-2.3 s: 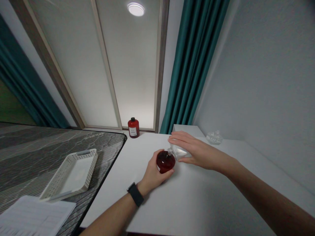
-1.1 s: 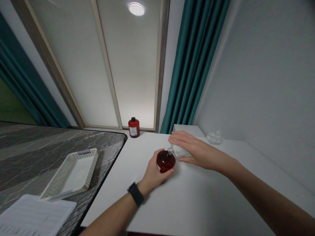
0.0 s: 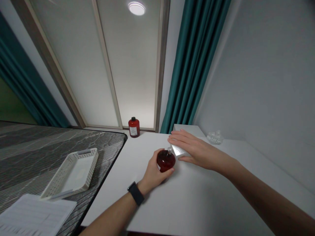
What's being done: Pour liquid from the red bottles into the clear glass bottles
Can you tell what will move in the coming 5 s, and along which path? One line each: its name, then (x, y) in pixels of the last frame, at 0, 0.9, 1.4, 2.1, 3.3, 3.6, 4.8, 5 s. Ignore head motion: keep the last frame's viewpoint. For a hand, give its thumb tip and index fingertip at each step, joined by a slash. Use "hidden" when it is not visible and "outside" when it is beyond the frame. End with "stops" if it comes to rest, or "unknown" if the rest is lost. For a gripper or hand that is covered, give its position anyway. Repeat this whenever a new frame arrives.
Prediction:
dark red bottle without cap: (166, 161) (166, 161) (165, 161) (165, 161) (174, 164) stops
square clear glass bottle: (180, 150) (181, 151) (186, 156) (184, 160) (190, 153) (190, 151) (171, 134) (169, 132)
left hand: (172, 168)/(165, 150) (172, 169)/(165, 150) (172, 169)/(165, 150) (170, 167)/(165, 151) (180, 173)/(174, 151) (167, 154)/(169, 147) (170, 132)/(171, 131) (167, 129)/(168, 130)
right hand: (178, 158)/(165, 144) (178, 160)/(168, 140) (183, 160)/(182, 147) (184, 162)/(187, 153) (188, 157)/(192, 148) (188, 156)/(191, 146) (185, 145)/(183, 136) (187, 168)/(176, 148)

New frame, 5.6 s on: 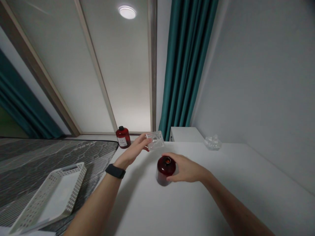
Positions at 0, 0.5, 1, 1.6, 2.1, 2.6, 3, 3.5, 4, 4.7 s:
square clear glass bottle: (155, 140) (156, 140) (158, 141) (164, 143) stops
left hand: (152, 138)/(154, 136) (152, 137)/(155, 136) (155, 139)/(156, 134) (159, 148)/(161, 133) (159, 151)/(161, 132) (159, 152)/(161, 130) (159, 152)/(162, 131) stops
right hand: (167, 180)/(159, 157) (173, 169)/(166, 150) (163, 144)/(162, 134) (167, 150)/(167, 136) (168, 152)/(168, 137) (169, 152)/(169, 138) (169, 152)/(168, 133) (171, 152)/(169, 134) stops

